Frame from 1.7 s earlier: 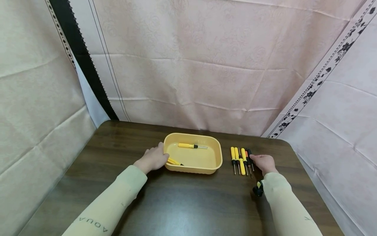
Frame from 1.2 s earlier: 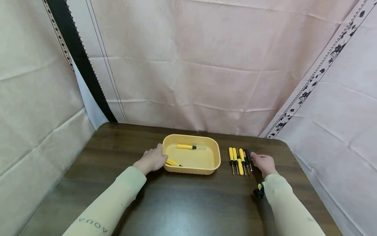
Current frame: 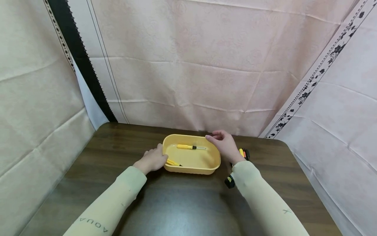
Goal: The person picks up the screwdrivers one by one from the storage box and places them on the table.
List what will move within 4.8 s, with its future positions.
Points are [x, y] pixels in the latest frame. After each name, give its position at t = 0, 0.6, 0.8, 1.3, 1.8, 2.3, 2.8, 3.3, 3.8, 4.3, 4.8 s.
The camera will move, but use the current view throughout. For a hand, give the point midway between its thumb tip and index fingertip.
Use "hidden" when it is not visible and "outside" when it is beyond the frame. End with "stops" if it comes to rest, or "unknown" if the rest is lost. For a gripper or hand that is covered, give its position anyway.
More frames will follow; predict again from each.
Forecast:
right hand: [208, 135] [192, 144] [190, 147] [189, 148] [190, 150] [192, 152] [194, 156] [191, 154] [186, 152] [188, 154] [190, 155]

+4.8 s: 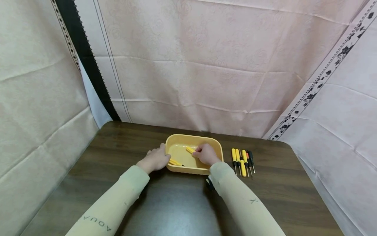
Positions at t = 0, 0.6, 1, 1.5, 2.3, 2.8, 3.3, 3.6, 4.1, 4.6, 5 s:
yellow and black screwdriver: [195, 153] [197, 149] [203, 145] [219, 145] [243, 149] [257, 159] [259, 163] stops
right hand: [193, 155] [194, 150] [200, 143] [216, 141] [241, 146] [255, 154] [257, 160] stops

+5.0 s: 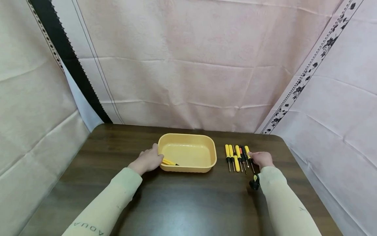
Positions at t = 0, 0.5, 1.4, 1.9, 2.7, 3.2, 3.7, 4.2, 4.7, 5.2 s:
yellow and black screwdriver: [173, 164] [173, 164] [173, 164] [173, 164] [173, 164] [173, 164] [173, 164] [173, 163] [178, 162] [187, 161]
right hand: [249, 155] [249, 156] [249, 155] [252, 145] [218, 133] [190, 143] [175, 160] [172, 163] [177, 162] [184, 160]

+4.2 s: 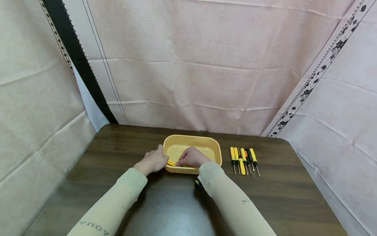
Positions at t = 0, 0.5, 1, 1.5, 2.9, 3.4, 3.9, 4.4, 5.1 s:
yellow and black screwdriver: [178, 165] [183, 163] [192, 163] [191, 162] [195, 154] [206, 145] [226, 144] [243, 148] [261, 159]
right hand: [176, 165] [182, 163] [189, 162] [188, 162] [192, 155] [203, 143] [223, 141] [241, 146] [258, 157]

